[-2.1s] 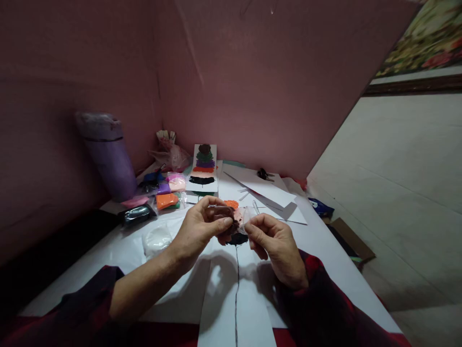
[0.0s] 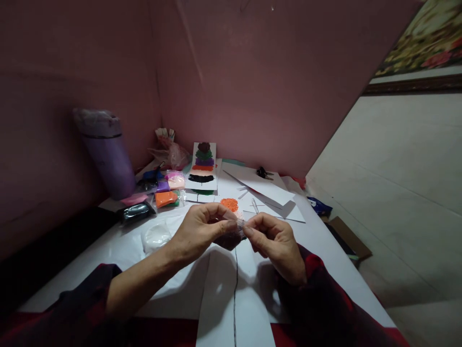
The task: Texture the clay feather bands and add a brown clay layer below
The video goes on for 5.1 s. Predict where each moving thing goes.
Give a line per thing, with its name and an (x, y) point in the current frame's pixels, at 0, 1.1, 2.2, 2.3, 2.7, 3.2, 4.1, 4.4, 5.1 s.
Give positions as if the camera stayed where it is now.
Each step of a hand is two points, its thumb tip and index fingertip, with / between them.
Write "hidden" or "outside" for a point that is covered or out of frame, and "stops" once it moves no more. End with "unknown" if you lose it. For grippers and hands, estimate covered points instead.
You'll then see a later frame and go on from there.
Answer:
clear bag of brown clay: (230, 234) (231, 248) (186, 194) (169, 194) (156, 201) stops
small lump of brown clay: hidden hidden hidden hidden (250, 219) (232, 212) (236, 234) (237, 230) (233, 226)
left hand: (245, 221)/(234, 225) (244, 233)/(238, 234) (185, 180)/(190, 181) (163, 185)/(171, 183) (198, 185)/(202, 179) (235, 214)/(236, 206) (232, 208)/(229, 212) (245, 237)/(248, 226) (235, 227)/(235, 216)
right hand: (242, 227)/(246, 236) (240, 230)/(246, 239) (254, 211)/(257, 210) (250, 214)/(254, 208) (257, 210)/(244, 213) (260, 204)/(242, 209) (246, 239)/(251, 236) (243, 239)/(247, 238) (243, 237)/(240, 233)

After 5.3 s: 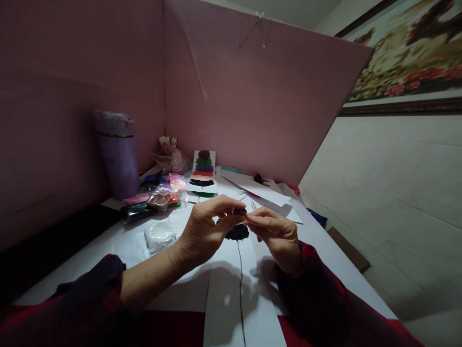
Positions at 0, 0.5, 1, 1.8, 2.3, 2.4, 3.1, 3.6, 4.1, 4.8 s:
small lump of brown clay: (240, 212) (239, 210) (240, 212) (241, 215) (245, 219) (244, 220) (243, 223) (241, 227) (235, 217) (241, 219)
left hand: (243, 216)/(246, 212) (243, 213)/(242, 206) (247, 218)/(241, 209) (244, 211)/(245, 208) (248, 216)/(246, 215) (245, 220)/(248, 219) (246, 224)/(247, 228) (239, 226)/(244, 234) (229, 211)/(228, 217) (248, 224)/(247, 211)
right hand: (248, 223)/(246, 217) (253, 222)/(250, 215) (253, 225)/(249, 217) (258, 214)/(257, 226) (254, 217)/(249, 221) (254, 217)/(250, 220) (249, 220)/(245, 223) (245, 226)/(243, 229) (253, 224)/(245, 220) (252, 219)/(251, 224)

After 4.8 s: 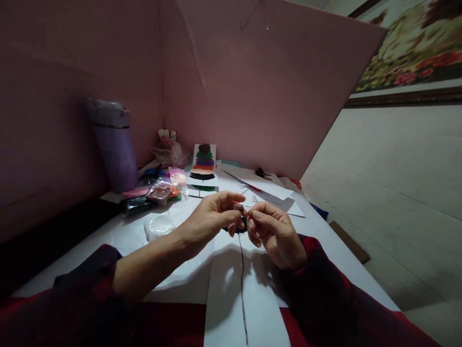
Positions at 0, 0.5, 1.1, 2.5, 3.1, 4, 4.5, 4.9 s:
small lump of brown clay: (242, 211) (247, 216) (246, 222) (246, 221) (244, 223) (242, 221) (242, 215) (241, 214)
left hand: (249, 216)/(248, 203) (252, 216)/(248, 216) (246, 219)/(247, 222) (252, 216)/(252, 223) (250, 222)/(252, 219) (241, 223)/(243, 225) (240, 210)/(243, 211) (247, 203)/(245, 211)
right hand: (253, 210)/(253, 216) (252, 211)/(255, 220) (247, 219)/(248, 226) (251, 218)/(250, 223) (249, 221)/(249, 225) (243, 220)/(242, 226) (253, 211)/(252, 217) (255, 212)/(258, 222)

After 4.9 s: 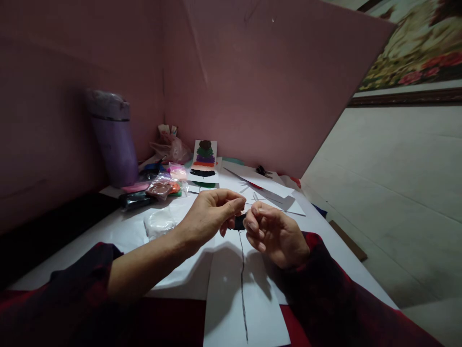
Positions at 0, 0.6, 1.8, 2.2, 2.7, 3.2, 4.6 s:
small lump of brown clay: (243, 211) (244, 213) (242, 219) (242, 209) (245, 213) (243, 221) (240, 206)
left hand: (250, 200)/(247, 208) (245, 214)/(251, 213) (235, 223)/(236, 231) (236, 199)/(235, 208) (251, 207)/(244, 217) (251, 209)/(246, 217) (249, 204)/(251, 196)
right hand: (258, 209)/(260, 219) (252, 210)/(253, 219) (241, 222)/(243, 228) (254, 212)/(250, 217) (252, 215)/(251, 220) (249, 215)/(242, 218) (251, 215)/(248, 218)

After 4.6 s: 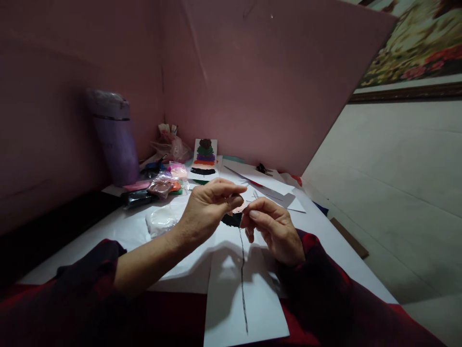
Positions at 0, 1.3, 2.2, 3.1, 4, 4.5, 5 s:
small lump of brown clay: (239, 202) (242, 207) (246, 213) stops
left hand: (248, 200)/(250, 192) (248, 193)/(247, 199) (256, 199)/(247, 207) (260, 213)/(249, 213) (257, 202)/(246, 204) (259, 210)/(249, 211) (256, 209)/(250, 209)
right hand: (250, 211)/(247, 213) (261, 200)/(259, 206) (243, 216)/(245, 212) (243, 217)/(246, 209) stops

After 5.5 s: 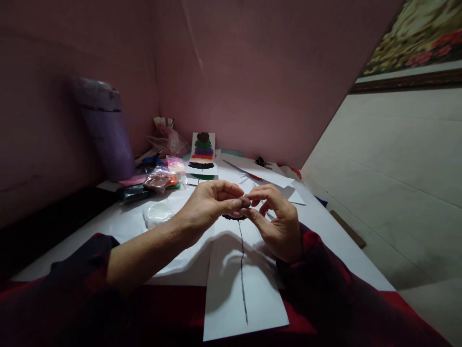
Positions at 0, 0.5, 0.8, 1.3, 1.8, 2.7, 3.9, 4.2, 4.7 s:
left hand: (257, 200)/(247, 197) (257, 205)/(249, 204) (260, 206)/(247, 201) (257, 201)/(246, 198) (256, 201)/(249, 206) (261, 203)/(249, 211) (259, 205)/(247, 208) (251, 204)/(247, 205) (264, 320)/(263, 333)
right hand: (242, 206)/(247, 202) (242, 207)/(247, 203) (243, 207)/(247, 203) (240, 209)/(245, 203) (239, 212)/(245, 202) (241, 210)/(247, 203) (242, 209)/(245, 204) (284, 187)/(286, 178) (265, 228)/(262, 224)

